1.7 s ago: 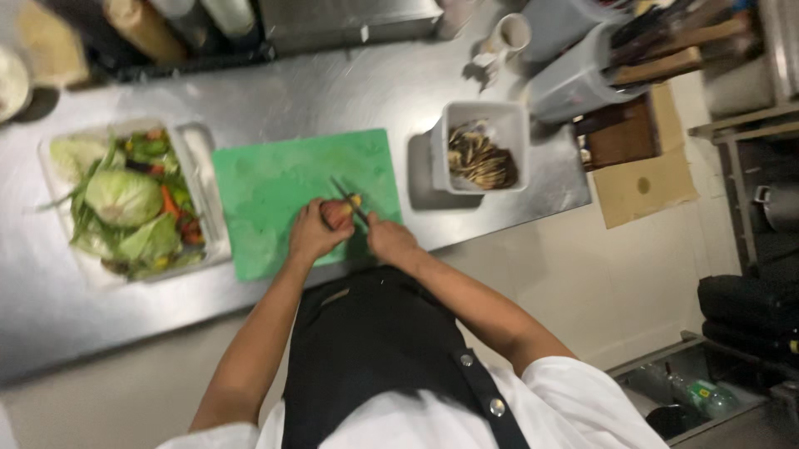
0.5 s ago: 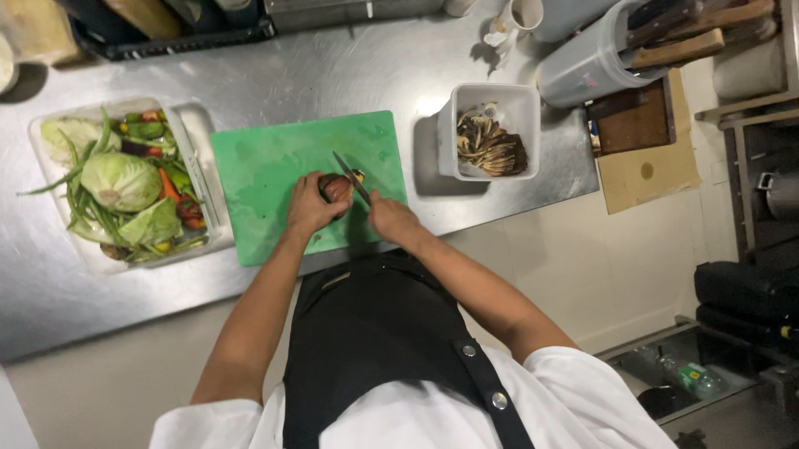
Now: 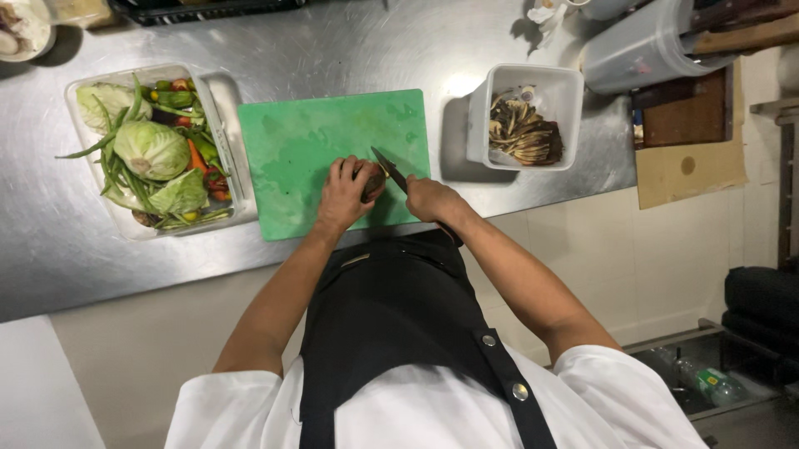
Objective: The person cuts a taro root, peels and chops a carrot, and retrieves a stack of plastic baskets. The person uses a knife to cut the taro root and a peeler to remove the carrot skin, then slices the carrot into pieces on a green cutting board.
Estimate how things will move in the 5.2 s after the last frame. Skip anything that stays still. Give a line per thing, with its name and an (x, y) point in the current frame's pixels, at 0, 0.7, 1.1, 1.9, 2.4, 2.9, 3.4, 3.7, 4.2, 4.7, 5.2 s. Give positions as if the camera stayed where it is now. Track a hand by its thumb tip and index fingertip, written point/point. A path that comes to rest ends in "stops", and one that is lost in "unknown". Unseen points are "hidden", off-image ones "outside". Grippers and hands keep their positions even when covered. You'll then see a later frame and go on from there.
reddish-brown taro root: (370, 181) (367, 173) (352, 161) (315, 168) (315, 168) (316, 171) (313, 176) (313, 176) (313, 176) (316, 173) (347, 168)
kitchen knife: (393, 172) (382, 164) (370, 158) (378, 175) (373, 174) (363, 150) (381, 159) (387, 162) (388, 171) (371, 152) (373, 155)
small taro end piece: (385, 163) (385, 163) (385, 163) (388, 151) (520, 149) (520, 149) (520, 149) (520, 149) (520, 149) hidden hidden
left hand: (370, 204)/(370, 165) (371, 193)/(360, 159) (362, 183)/(345, 148) (383, 148)/(384, 138) (452, 120)/(433, 75) (337, 188)/(305, 157) (377, 178)/(363, 158) (364, 161)/(342, 152) (375, 147)/(351, 142) (335, 179)/(295, 148) (369, 177)/(333, 147)
right hand: (413, 199)/(415, 190) (399, 198)/(401, 189) (386, 189)/(390, 183) (394, 198)/(397, 183) (396, 200)/(398, 184) (394, 190)/(399, 175) (410, 191)/(421, 185) (421, 197)/(432, 190) (432, 193)/(441, 184) (423, 165)/(429, 164) (422, 171)/(422, 162)

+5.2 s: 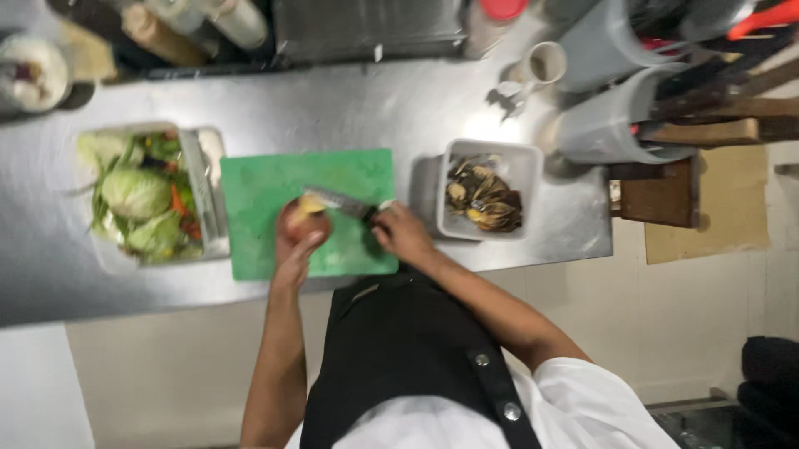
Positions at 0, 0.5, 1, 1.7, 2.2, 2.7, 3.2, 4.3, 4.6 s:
reddish-brown taro root: (306, 221) (374, 192) (330, 210) (47, 213) (174, 119) (191, 80) (187, 101) stops
white plastic scrap tub: (488, 190) (491, 190) (561, 196) (544, 198) stops
left hand: (320, 235)/(293, 201) (372, 199)/(378, 171) (346, 225)/(304, 197) (74, 222)/outside (192, 147)/(149, 94) (204, 109)/(172, 58) (182, 152)/(159, 126) (178, 182)/(182, 174) (195, 172)/(188, 161)
right hand: (377, 231)/(378, 221) (438, 218)/(446, 196) (501, 195)/(516, 174) (362, 244)/(381, 219) (364, 245)/(382, 215) (366, 242)/(384, 213) (360, 241)/(374, 214) (361, 236)/(362, 225) (363, 237)/(364, 227)

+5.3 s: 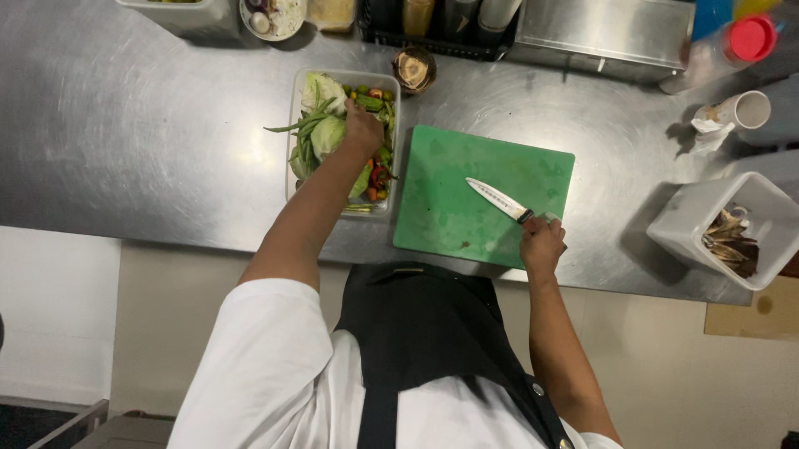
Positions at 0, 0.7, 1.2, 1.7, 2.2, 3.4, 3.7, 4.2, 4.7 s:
orange carrot: hidden (372, 181) (375, 142) (465, 200) (482, 187) (442, 165) (428, 120) (404, 78) (420, 109)
left hand: (373, 140)/(366, 132) (363, 178)/(377, 163) (360, 131)/(360, 121) (439, 193)/(447, 179) (473, 192)/(469, 181) (451, 175)/(457, 164) (435, 143)/(437, 133) (403, 103)/(404, 93) (418, 124)/(417, 115)
right hand: (525, 233)/(531, 222) (526, 233)/(531, 222) (527, 233)/(530, 225) (525, 234)/(531, 228) (480, 209)/(489, 188) (455, 97)/(458, 95) (451, 30)/(453, 29) outside outside

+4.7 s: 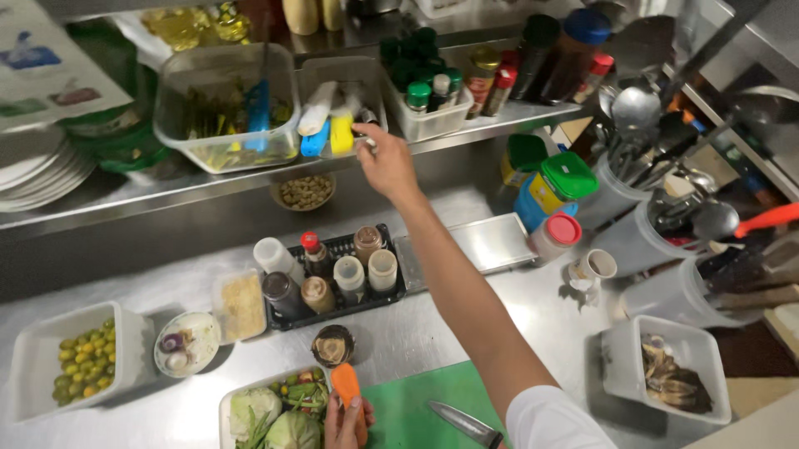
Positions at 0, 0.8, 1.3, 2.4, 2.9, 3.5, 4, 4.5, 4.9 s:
white plastic scrap tub: (665, 369) (665, 369) (665, 369) (672, 363) (642, 379) (625, 413) stops
orange carrot: (348, 393) (315, 394) (318, 384) (478, 447) (599, 437) (609, 404) (625, 393) (614, 385) (623, 380)
metal vegetable peeler: hidden hidden hidden (663, 374) (598, 411) outside (701, 446) outside (661, 446)
left hand: (353, 399)/(349, 385) (326, 403)/(320, 386) (326, 394)/(324, 381) outside/(484, 439) (600, 447)/(587, 414) (604, 403)/(601, 385) (621, 399)/(621, 379) (608, 381)/(601, 364) (618, 376)/(615, 352)
right hand: (362, 146)/(359, 129) (347, 99)/(357, 86) (358, 85)/(354, 65) (652, 394)/(663, 390) (618, 430)/(612, 411) outside/(682, 448) outside/(711, 439) outside outside/(673, 439)

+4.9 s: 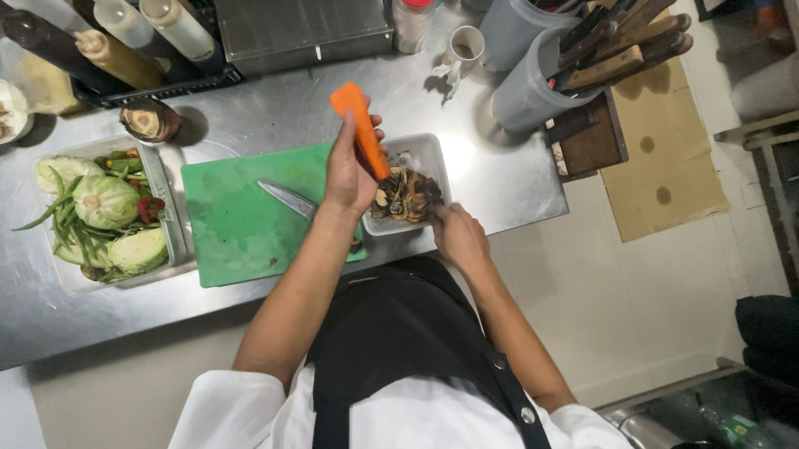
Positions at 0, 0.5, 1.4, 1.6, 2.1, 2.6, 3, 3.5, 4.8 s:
orange carrot: (361, 130) (369, 135) (374, 139) (360, 134) (370, 132) (379, 134) (365, 132) (376, 128) (373, 124)
metal vegetable peeler: (416, 206) (411, 202) (399, 161) (403, 200) (409, 206) (403, 152) (405, 199) stops
left hand: (342, 119)/(366, 103) (349, 121)/(377, 122) (354, 131)/(377, 126) (336, 119)/(362, 114) (350, 115)/(370, 106) (367, 124)/(378, 112) (344, 111)/(356, 103) (366, 117)/(368, 98) (360, 112)/(372, 98)
right hand: (433, 215)/(432, 201) (432, 209)/(432, 197) (411, 190)/(413, 164) (413, 216)/(411, 195) (427, 205)/(426, 191) (416, 175)/(419, 152) (422, 212)/(419, 193) (434, 209)/(433, 199) (430, 208)/(431, 197)

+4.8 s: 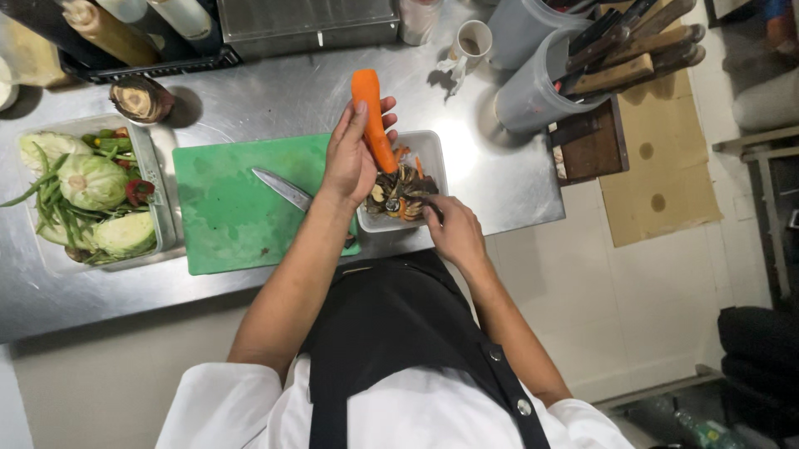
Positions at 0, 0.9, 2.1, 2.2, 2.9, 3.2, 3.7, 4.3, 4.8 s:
orange carrot: (373, 120) (352, 108) (349, 113) (351, 113) (375, 127) (346, 109) (363, 131) stops
metal vegetable peeler: (406, 200) (403, 200) (403, 198) (404, 185) (401, 160) (401, 196) (409, 189) (403, 211) (413, 190)
left hand: (360, 107)/(374, 93) (339, 98)/(347, 80) (329, 96)/(341, 83) (329, 93)/(341, 82) (364, 107)/(370, 92) (325, 88)/(336, 74) (343, 93)/(360, 82) (333, 94)/(347, 84) (336, 92)/(352, 78)
right hand: (427, 208)/(429, 197) (424, 216)/(425, 200) (423, 215)/(423, 196) (428, 212)/(429, 200) (414, 181)/(417, 160) (422, 215)/(421, 199) (430, 200)/(432, 181) (421, 230)/(418, 213) (435, 200)/(436, 183)

